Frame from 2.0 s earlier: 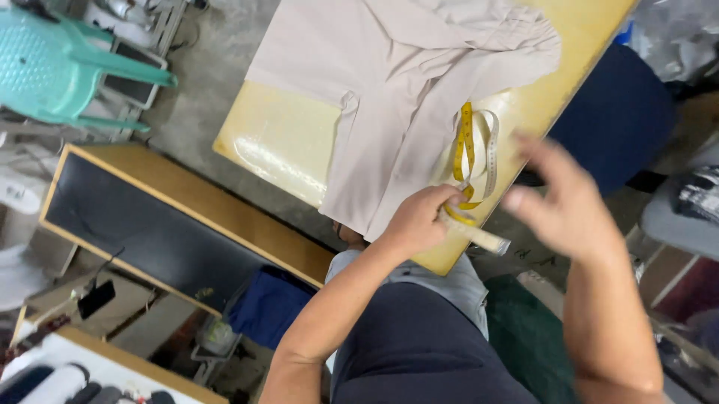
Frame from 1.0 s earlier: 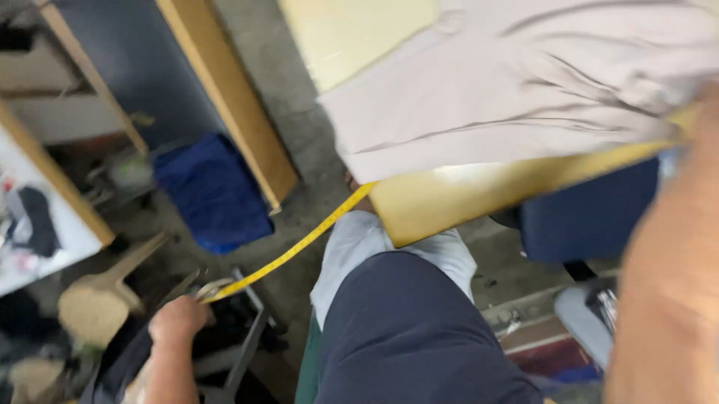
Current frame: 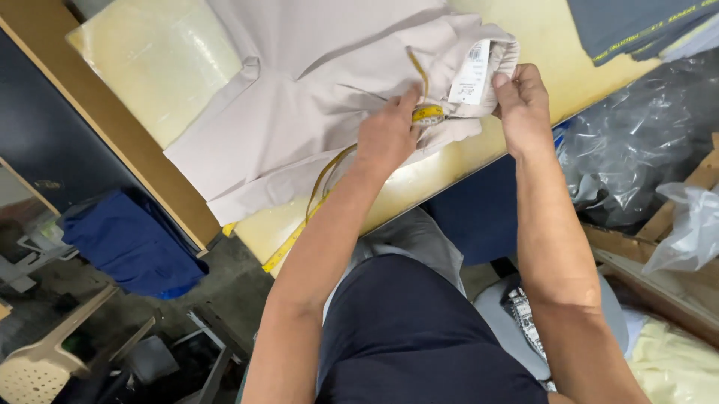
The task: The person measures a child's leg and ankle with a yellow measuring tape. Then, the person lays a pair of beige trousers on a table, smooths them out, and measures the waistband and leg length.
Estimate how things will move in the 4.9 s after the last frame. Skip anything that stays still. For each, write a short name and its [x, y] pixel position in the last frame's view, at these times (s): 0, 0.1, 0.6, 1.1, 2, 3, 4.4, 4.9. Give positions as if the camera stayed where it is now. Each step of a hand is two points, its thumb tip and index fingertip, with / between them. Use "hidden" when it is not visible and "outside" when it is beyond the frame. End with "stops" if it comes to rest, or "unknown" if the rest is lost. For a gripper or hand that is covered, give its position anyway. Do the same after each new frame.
yellow measuring tape: [343, 163] [344, 156] [329, 197] [332, 183] [256, 101] [213, 182] [161, 311] [124, 309]
beige trousers: [331, 95] [332, 91] [333, 107] [318, 98] [276, 81] [213, 68] hidden hidden
left hand: [416, 128]/[414, 90] [413, 124]/[416, 104] [387, 188]/[388, 166] [431, 134]/[409, 103] [234, 101]/[222, 72] [221, 191]/[211, 167] [153, 316]/[164, 318] [122, 319]/[136, 318]
right hand: [500, 76]/[502, 80] [507, 70]/[511, 78] [497, 66]/[499, 64] [456, 87]/[453, 76] [432, 107]/[427, 98] [258, 13]/outside unknown

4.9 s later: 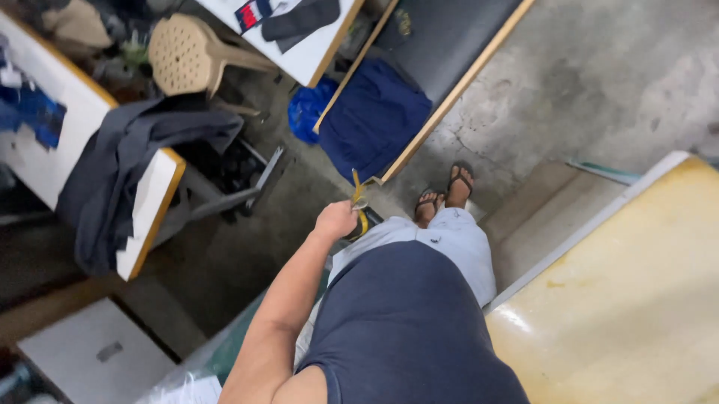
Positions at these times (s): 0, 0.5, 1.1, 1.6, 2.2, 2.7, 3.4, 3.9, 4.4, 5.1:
yellow measuring tape: [359, 204] [318, 224] [293, 176] [319, 155] [333, 209] [327, 198] [327, 184] [331, 193] [334, 198] [280, 162]
blue plastic bag: [308, 110] [308, 110] [308, 110] [308, 110] [308, 110] [308, 110] [302, 97] [261, 49] [309, 41] [323, 42]
left hand: [356, 212]/[351, 213] [294, 203]/[312, 208] [272, 149]/[300, 144] [214, 193]/[226, 189] [255, 159]/[260, 161] [300, 127]/[303, 128] [286, 104]/[287, 110] [240, 32]/[250, 30] [282, 26]/[288, 26] [265, 176]/[277, 169]

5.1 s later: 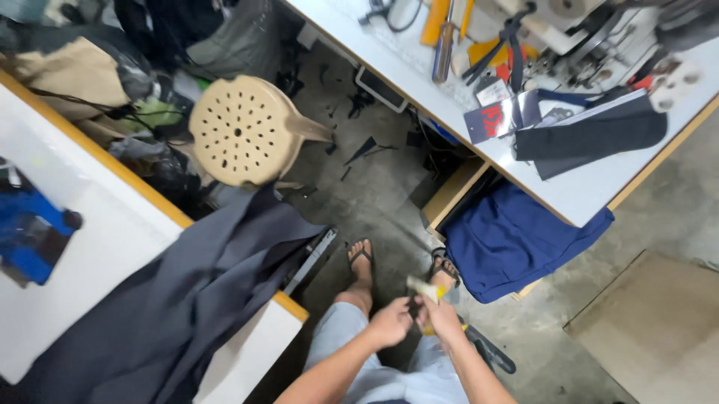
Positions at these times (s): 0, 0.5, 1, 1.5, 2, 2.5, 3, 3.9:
yellow measuring tape: [428, 295] [397, 278] [508, 343] outside [598, 403] [605, 385] [672, 327] [717, 317]
left hand: [408, 316]/[418, 303] [391, 360]/[402, 323] [383, 377]/[374, 368] [345, 353]/[332, 343] [270, 229]/[252, 231] [450, 199]/[426, 189] [658, 183]/[635, 202] outside/[708, 304]
right hand: [424, 296]/[415, 302] [405, 268]/[394, 263] [595, 295]/[585, 292] outside unknown

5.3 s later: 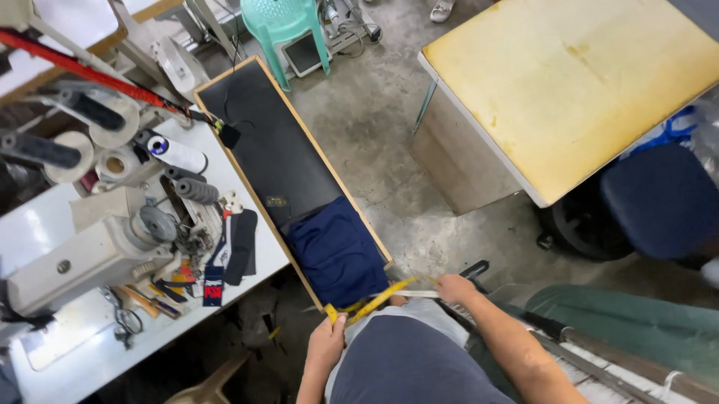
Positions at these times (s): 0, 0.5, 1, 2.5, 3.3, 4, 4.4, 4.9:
yellow measuring tape: [384, 296] [379, 301] [355, 220] [399, 230] [422, 191] [414, 240] [405, 253] [401, 250]
orange-yellow tailor's chalk: [178, 285] [178, 285] [178, 285] [178, 285] [178, 285] [178, 285] [167, 291] [152, 299]
left hand: [341, 315]/[347, 314] [317, 326]/[314, 334] [362, 276]/[351, 264] [403, 231]/[398, 245] [414, 178]/[421, 182] [170, 314]/[173, 316] [170, 287]/[164, 291] [150, 305]/[151, 310]
right hand: [440, 286]/[439, 288] [453, 300]/[451, 303] [380, 215]/[376, 222] [515, 165]/[531, 125] [435, 218]/[416, 203] [413, 248]/[429, 250] [408, 266]/[423, 269] [401, 264]/[416, 261]

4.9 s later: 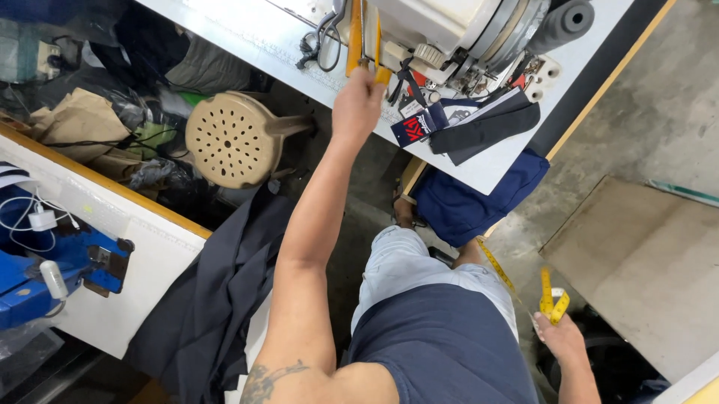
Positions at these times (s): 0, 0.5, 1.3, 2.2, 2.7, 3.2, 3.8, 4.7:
yellow measuring tape: [549, 303] [557, 294] [540, 302] [533, 293] [628, 313] [718, 400] outside outside
yellow pencil: [377, 40] [377, 40] [378, 42] [360, 127] [516, 225] [659, 288] outside outside
orange-yellow tailor's chalk: [382, 76] [369, 106] [389, 95] [389, 95] [389, 95] hidden hidden hidden
left hand: [376, 84]/[372, 89] [361, 101]/[367, 104] [375, 72]/[372, 72] [376, 150]/[377, 154] [565, 257]/[570, 258] outside outside outside
right hand: [538, 313]/[543, 321] [546, 303]/[564, 308] [542, 315]/[549, 320] [552, 311]/[555, 296] [648, 321]/[641, 321] [706, 377]/[688, 377] outside outside

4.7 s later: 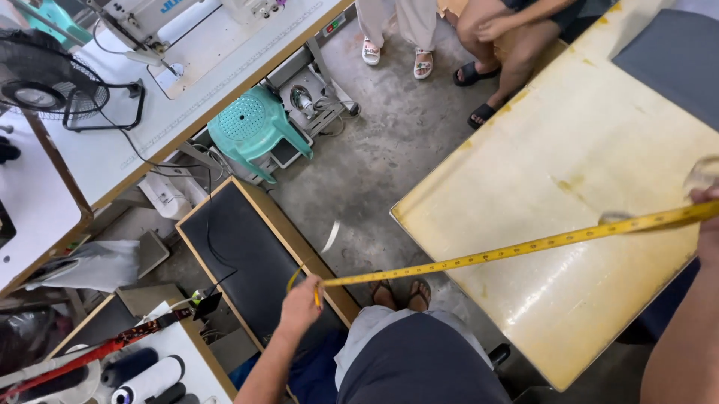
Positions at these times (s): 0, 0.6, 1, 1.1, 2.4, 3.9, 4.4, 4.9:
yellow measuring tape: [528, 247] [529, 223] [586, 228] [577, 230] stops
yellow pencil: [317, 295] [627, 203] [573, 232] [481, 230] [371, 307] [345, 284] [298, 237] [298, 220]
left hand: [325, 287]/[322, 286] [657, 196]/[650, 198] [584, 239]/[580, 199] [496, 230]/[496, 207] [373, 307]/[370, 305] [345, 288]/[341, 288] [298, 243]/[295, 246] [300, 224]/[296, 229]
right hand: outside [532, 267]/[535, 229] [602, 233]/[595, 228] [623, 231]/[613, 225] [558, 261]/[562, 245] [526, 258]/[526, 244] [416, 237]/[417, 222] [411, 223]/[413, 210]

